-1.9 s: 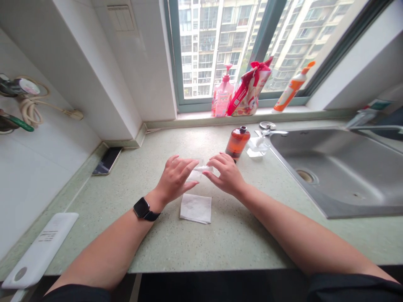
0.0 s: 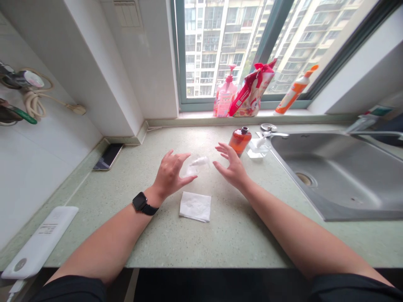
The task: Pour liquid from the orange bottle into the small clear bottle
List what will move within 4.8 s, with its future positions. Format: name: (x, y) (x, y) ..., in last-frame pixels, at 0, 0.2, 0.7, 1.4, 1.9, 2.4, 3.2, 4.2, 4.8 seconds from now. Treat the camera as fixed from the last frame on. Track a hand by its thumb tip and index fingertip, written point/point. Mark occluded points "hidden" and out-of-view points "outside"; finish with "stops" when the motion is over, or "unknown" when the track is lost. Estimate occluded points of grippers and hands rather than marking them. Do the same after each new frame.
small clear square bottle: (191, 169) (191, 169) (191, 168) (191, 172) (186, 161) (185, 160) (179, 156) (182, 157) (183, 158)
white spray pump cap: (200, 161) (199, 160) (199, 160) (207, 168) (214, 160) (214, 160) (248, 142) (248, 164) (250, 167)
left hand: (196, 175)/(192, 155) (195, 174)/(191, 154) (195, 173)/(190, 154) (196, 179)/(197, 159) (189, 169)/(187, 150) (188, 168)/(184, 150) (183, 164)/(177, 147) stops
right hand: (213, 164)/(217, 144) (212, 168)/(213, 147) (209, 167)/(211, 149) (206, 171)/(204, 167) (213, 164)/(212, 159) (214, 163)/(214, 160) (247, 148)/(244, 145) (250, 171)/(250, 169) (242, 155)/(247, 148)

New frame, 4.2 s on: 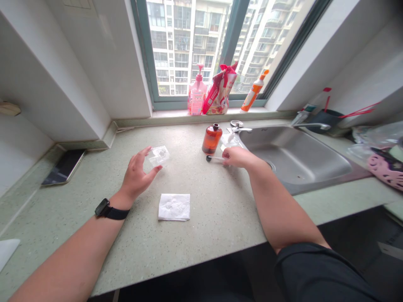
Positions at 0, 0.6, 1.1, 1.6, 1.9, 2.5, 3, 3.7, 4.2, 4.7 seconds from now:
small clear square bottle: (157, 158) (159, 159) (165, 161) (164, 164) (169, 164) (171, 166) (170, 168) stops
orange bottle: (212, 139) (212, 139) (210, 139) (195, 143) (189, 145) (187, 150) stops
left hand: (160, 166)/(152, 148) (161, 167)/(153, 150) (166, 169)/(158, 152) (171, 173)/(162, 154) (175, 176)/(165, 157) (177, 179)/(167, 158) stops
right hand: (224, 165)/(224, 163) (216, 151)/(220, 144) (206, 146)/(218, 131) (196, 151)/(201, 135) (194, 153)/(197, 135) (196, 155)/(194, 141) (198, 155)/(193, 142) (199, 154)/(192, 142) stops

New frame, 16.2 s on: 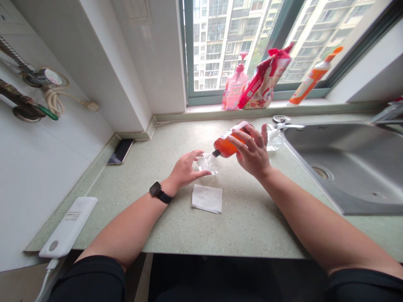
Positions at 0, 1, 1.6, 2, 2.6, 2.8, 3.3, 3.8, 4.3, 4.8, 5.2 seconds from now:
small clear square bottle: (208, 164) (208, 165) (208, 165) (208, 165) (208, 164) (208, 165) (207, 163) (205, 155) (200, 154) stops
orange bottle: (231, 141) (232, 141) (232, 142) (231, 142) (231, 143) (229, 144) (229, 146) (251, 135) (238, 140) (234, 141) (234, 141)
left hand: (212, 175)/(205, 155) (211, 174)/(205, 154) (211, 174)/(205, 154) (211, 174)/(205, 154) (211, 174)/(206, 152) (212, 175)/(206, 154) (211, 174)/(204, 153) (205, 166)/(196, 147) (201, 162)/(192, 147) stops
right hand: (238, 146)/(227, 136) (238, 146)/(228, 137) (238, 146)/(228, 137) (239, 146)/(228, 138) (238, 148)/(228, 137) (238, 148)/(228, 138) (238, 150)/(230, 136) (238, 144)/(252, 125) (231, 149)/(239, 134) (228, 151)/(235, 137) (249, 136)/(252, 126)

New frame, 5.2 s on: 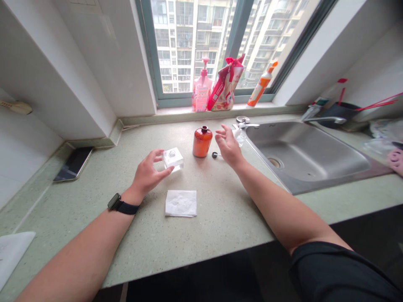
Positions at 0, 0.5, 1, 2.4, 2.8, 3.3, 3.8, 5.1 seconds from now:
small clear square bottle: (173, 159) (175, 162) (176, 162) (175, 162) (175, 161) (178, 165) (174, 168) (169, 166)
folded white tissue: (181, 203) (181, 203) (181, 203) (182, 206) (180, 185) (192, 150) (182, 164) (180, 160)
left hand: (173, 167)/(165, 152) (175, 170)/(167, 156) (175, 170)/(167, 157) (175, 171)/(168, 156) (175, 172)/(168, 156) (178, 176)/(172, 157) (179, 177)/(174, 158) (180, 174)/(172, 155)
right hand: (215, 135)/(218, 126) (224, 145)/(226, 145) (209, 157)/(211, 158) (183, 194)/(183, 196) (185, 176)/(187, 175) (199, 154)/(194, 151) (191, 174)/(176, 169) (192, 168)/(175, 164)

